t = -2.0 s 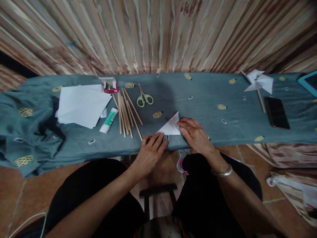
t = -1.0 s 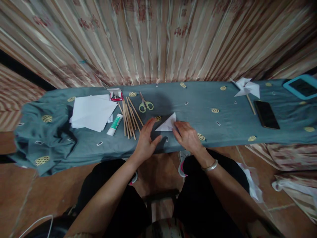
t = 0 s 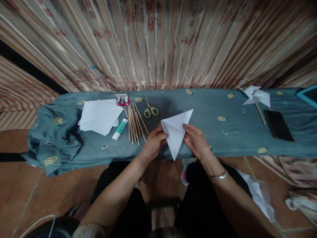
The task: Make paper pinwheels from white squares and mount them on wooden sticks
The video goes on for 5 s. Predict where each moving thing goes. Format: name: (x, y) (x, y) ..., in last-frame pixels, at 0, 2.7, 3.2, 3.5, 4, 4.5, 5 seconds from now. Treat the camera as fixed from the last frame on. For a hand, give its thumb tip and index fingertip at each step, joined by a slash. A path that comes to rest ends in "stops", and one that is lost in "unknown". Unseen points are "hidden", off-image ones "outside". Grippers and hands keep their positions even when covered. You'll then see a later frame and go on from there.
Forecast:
creased white paper square: (176, 130) (170, 131) (169, 141) (170, 139) (160, 120) (175, 121) (161, 113)
green-handled scissors: (150, 108) (150, 108) (147, 109) (146, 107) (195, 144) (195, 127) (186, 133)
left hand: (172, 136)/(172, 128) (160, 129)/(162, 130) (162, 129)/(163, 132) (162, 131)/(162, 133) (146, 120)/(148, 120) (157, 120)/(160, 118) (156, 118)/(151, 113)

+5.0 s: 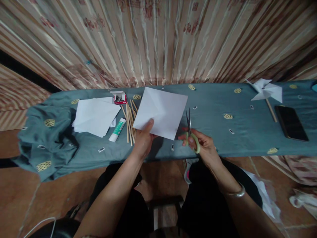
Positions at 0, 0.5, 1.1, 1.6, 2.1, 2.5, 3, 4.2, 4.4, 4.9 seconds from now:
creased white paper square: (161, 112) (159, 109) (162, 110) (163, 109) (162, 112) (161, 111) (161, 111) (167, 115) stops
green-handled scissors: (190, 134) (178, 152) (178, 149) (178, 149) (179, 150) (178, 149) (178, 149) (180, 148) stops
left hand: (156, 119)/(150, 112) (149, 115)/(144, 107) (152, 117)/(148, 110) (152, 118)/(146, 109) (152, 117)/(147, 110) (152, 117)/(147, 110) (153, 116)/(149, 111) (167, 127)/(162, 120) stops
right hand: (185, 139)/(181, 132) (177, 159)/(169, 151) (178, 156)/(170, 149) (177, 156)/(170, 149) (176, 157)/(171, 149) (175, 158)/(171, 149) (174, 158)/(170, 149) (176, 155)/(172, 149) stops

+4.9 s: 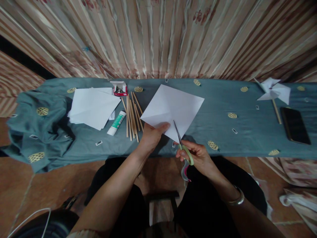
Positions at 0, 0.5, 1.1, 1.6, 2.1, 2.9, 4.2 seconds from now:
creased white paper square: (172, 111) (173, 111) (173, 113) (174, 113) (174, 113) (166, 109) (183, 119)
green-handled scissors: (182, 144) (181, 144) (182, 144) (182, 143) (183, 143) (186, 146) (208, 125)
left hand: (170, 123)/(165, 114) (171, 124)/(165, 113) (172, 125)/(166, 113) (173, 126)/(167, 114) (173, 126)/(167, 115) (165, 120)/(159, 110) (155, 115)/(171, 121)
right hand: (177, 152)/(173, 148) (178, 150)/(177, 142) (177, 150)/(175, 143) (176, 150)/(175, 143) (178, 150)/(177, 145) (183, 152)/(178, 144) (198, 125)/(200, 123)

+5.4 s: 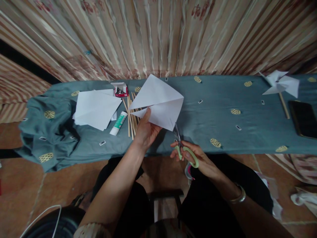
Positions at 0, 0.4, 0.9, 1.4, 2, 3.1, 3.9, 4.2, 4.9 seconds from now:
creased white paper square: (159, 102) (162, 103) (163, 104) (166, 99) (174, 99) (177, 97) (180, 125) (180, 125) (182, 133)
green-handled scissors: (181, 146) (180, 146) (179, 144) (182, 143) (188, 144) (190, 145) (197, 161) (196, 162) (198, 171)
left hand: (150, 107)/(153, 106) (153, 109)/(156, 105) (154, 110)/(157, 105) (157, 108)/(160, 102) (168, 104)/(169, 102) (168, 105)/(169, 103) (186, 143)/(182, 142) (187, 146)/(183, 145) (190, 158)/(186, 158)
right hand: (183, 152)/(172, 146) (180, 152)/(171, 146) (178, 154)/(171, 147) (182, 150)/(172, 144) (189, 152)/(178, 143) (191, 153)/(179, 143) (201, 164)/(186, 161) (201, 166)/(185, 162) unknown

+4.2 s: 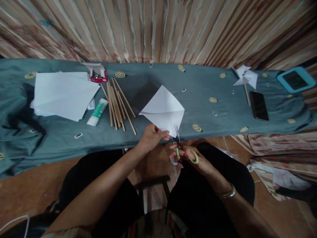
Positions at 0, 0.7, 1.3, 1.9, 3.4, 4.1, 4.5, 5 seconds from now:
creased white paper square: (165, 112) (167, 121) (169, 124) (168, 123) (168, 125) (169, 126) stops
green-handled scissors: (180, 146) (182, 153) (183, 160) (183, 159) (182, 158) (181, 157) stops
left hand: (172, 132)/(168, 132) (175, 143)/(171, 144) (175, 146)/(172, 143) (175, 146)/(172, 143) (175, 149)/(174, 150) (177, 150)/(175, 151) (179, 152)/(175, 149) (178, 152)/(174, 149)

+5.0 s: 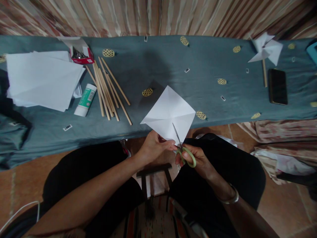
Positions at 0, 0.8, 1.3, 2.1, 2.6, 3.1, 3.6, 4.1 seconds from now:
creased white paper square: (170, 116) (170, 117) (167, 108) (161, 108) (156, 102) (160, 106) (158, 97) (160, 100)
green-handled scissors: (182, 146) (181, 146) (179, 152) (178, 138) (175, 141) (182, 155) (181, 155) (177, 144)
left hand: (178, 143)/(174, 140) (178, 143)/(174, 140) (167, 128)/(160, 127) (142, 104)/(148, 105) (138, 99)/(144, 103) (159, 115)/(154, 112) (154, 108)/(149, 105) (156, 112)/(152, 107)
right hand: (182, 153)/(179, 161) (181, 151)/(178, 160) (184, 158)/(170, 158) (182, 141)/(168, 144) (175, 144)/(165, 145) (186, 163)/(176, 162) (189, 164)/(174, 160) (178, 151)/(167, 150)

